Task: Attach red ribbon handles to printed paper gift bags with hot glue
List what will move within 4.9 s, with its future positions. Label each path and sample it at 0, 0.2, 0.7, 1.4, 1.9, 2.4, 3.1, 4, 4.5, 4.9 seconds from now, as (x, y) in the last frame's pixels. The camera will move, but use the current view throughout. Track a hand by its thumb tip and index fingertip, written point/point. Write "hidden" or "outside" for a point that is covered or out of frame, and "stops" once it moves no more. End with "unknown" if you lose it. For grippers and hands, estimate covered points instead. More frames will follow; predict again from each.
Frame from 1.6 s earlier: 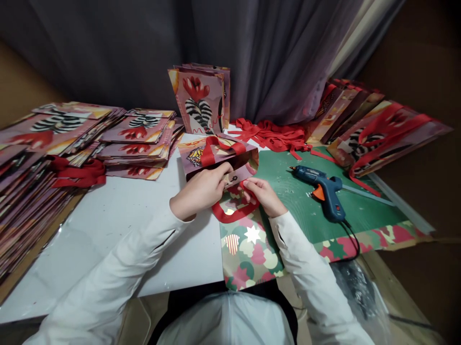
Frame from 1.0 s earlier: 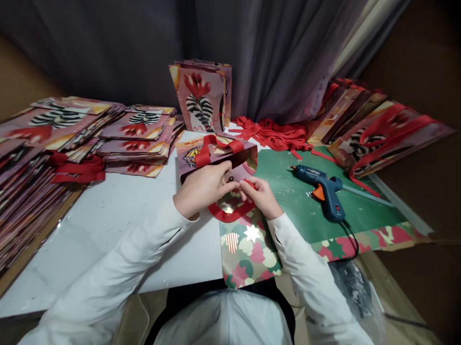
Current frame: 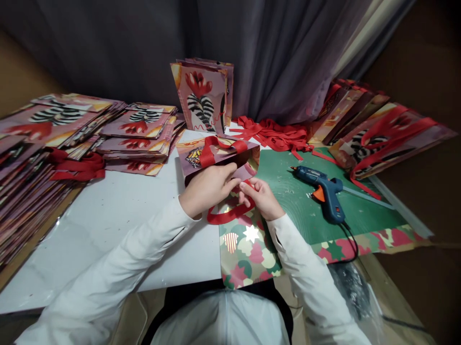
red ribbon handle: (231, 213) (232, 213) (233, 213) (233, 213) (233, 216) (232, 216) (232, 220) (230, 219) (241, 207) (241, 207)
left hand: (239, 180)/(229, 183) (240, 181)/(230, 184) (240, 180)/(234, 182) (241, 181)/(240, 181) (238, 183)/(240, 176) (237, 187)/(238, 184) (213, 198)/(218, 188) (202, 212)/(222, 202) stops
right hand: (239, 182)/(242, 194) (240, 182)/(240, 192) (247, 176)/(245, 181) (243, 181)/(244, 171) (245, 186)/(248, 188) (236, 240)/(232, 243) (246, 184)/(245, 167) (247, 174)/(245, 165) (209, 241)/(210, 218) (212, 244)/(213, 221)

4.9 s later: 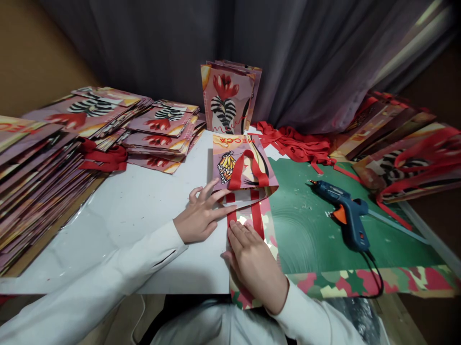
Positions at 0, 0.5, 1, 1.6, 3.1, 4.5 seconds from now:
blue hot glue gun: (346, 207) (346, 207) (346, 207) (346, 207) (346, 203) (261, 199)
red ribbon handle: (255, 218) (244, 238) (244, 238) (245, 235) (249, 233) (249, 233)
right hand: (223, 253)/(225, 228) (254, 230)/(252, 215) (251, 213)/(249, 200) (249, 210)/(245, 206) (344, 222)/(353, 226) (274, 213)/(266, 206)

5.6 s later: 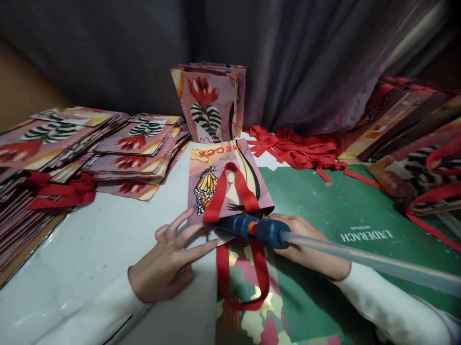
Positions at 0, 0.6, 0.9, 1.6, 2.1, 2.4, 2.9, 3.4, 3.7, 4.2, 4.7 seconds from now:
pink butterfly-print gift bag: (228, 186) (229, 185) (227, 187) (218, 188) (216, 188) (220, 189) (227, 186) (227, 185) (227, 186) (228, 188) (222, 188)
blue hot glue gun: (256, 228) (273, 226) (281, 221) (264, 228) (312, 232) (299, 230) (251, 224) (250, 222) (254, 223) (266, 222) (284, 219)
left hand: (182, 261)/(219, 242) (188, 263)/(220, 242) (191, 266)/(219, 246) (195, 265)/(222, 245) (192, 264)/(220, 246) (189, 264)/(219, 246) (187, 262)/(220, 242) (187, 262)/(218, 242) (188, 262)/(218, 242) (189, 261)/(219, 243) (192, 264)/(219, 248)
right hand: (270, 242)/(271, 240) (289, 241)/(287, 238) (305, 238)/(303, 237) (299, 234)/(295, 237) (326, 263)/(332, 255) (308, 259)/(304, 244) (266, 247)/(260, 227) (268, 243)/(261, 228) (273, 242)/(268, 228) (285, 242)/(285, 230) (303, 235)/(311, 224)

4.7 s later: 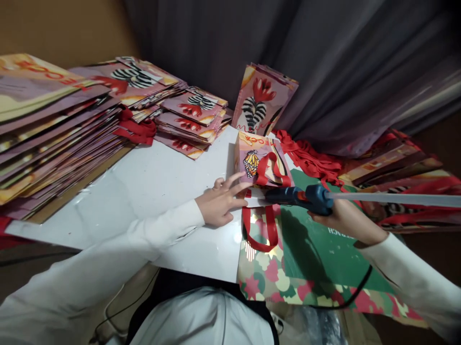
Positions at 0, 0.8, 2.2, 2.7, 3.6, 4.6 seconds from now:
blue hot glue gun: (303, 197) (290, 196) hidden (349, 215) (352, 218) (352, 218)
left hand: (226, 212)/(246, 207) (232, 215)/(250, 205) (231, 214)/(248, 208) (233, 210)/(251, 204) (237, 201)/(251, 200) (236, 200)/(250, 200)
right hand: (312, 211)/(317, 207) (317, 204)/(319, 206) unknown

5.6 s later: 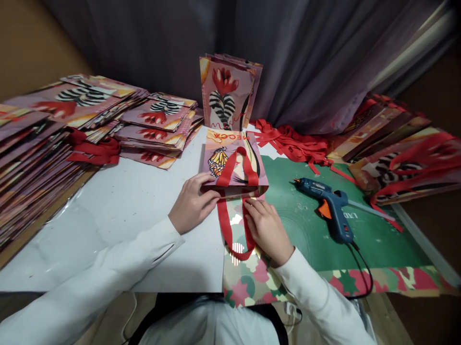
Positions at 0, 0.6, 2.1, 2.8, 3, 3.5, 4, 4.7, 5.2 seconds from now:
red ribbon handle: (237, 235) (240, 223) (243, 233) (248, 233) (249, 231) (250, 227) stops
left hand: (215, 197)/(219, 197) (218, 203)/(224, 200) (229, 210)/(239, 204) (234, 216)/(238, 210) (232, 214)/(236, 203) (232, 215)/(237, 202) (230, 213)/(236, 204) (239, 199)/(244, 195) (234, 197)/(238, 193)
right hand: (249, 215)/(241, 204) (226, 230)/(217, 216) (263, 199)/(258, 200) (261, 208)/(258, 203) (262, 208)/(260, 206) (262, 207)/(259, 207) (257, 182)/(242, 171) (262, 202)/(252, 192) (262, 196)/(260, 193)

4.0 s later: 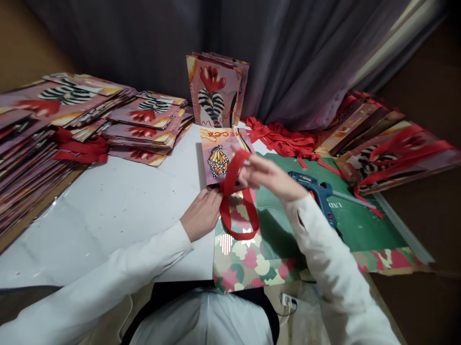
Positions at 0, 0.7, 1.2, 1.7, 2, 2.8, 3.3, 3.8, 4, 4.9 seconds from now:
red ribbon handle: (240, 218) (241, 218) (242, 218) (239, 218) (241, 218) (232, 223) (236, 218) (237, 229) stops
left hand: (220, 207)/(226, 198) (229, 193)/(234, 189) (225, 191)/(229, 187) (214, 189)/(218, 188) (219, 194)/(227, 190) (214, 196)/(224, 186) (217, 201)/(225, 186) (250, 204)/(250, 205) (310, 206)/(304, 208) unknown
right hand: (242, 173)/(228, 164) (251, 195)/(242, 187) (251, 189)/(250, 188) (263, 190)/(262, 191) (257, 192)/(253, 184) (255, 202)/(243, 190) (288, 182)/(265, 183) (338, 176)/(294, 170) (335, 182)/(292, 174) (293, 211)/(293, 181)

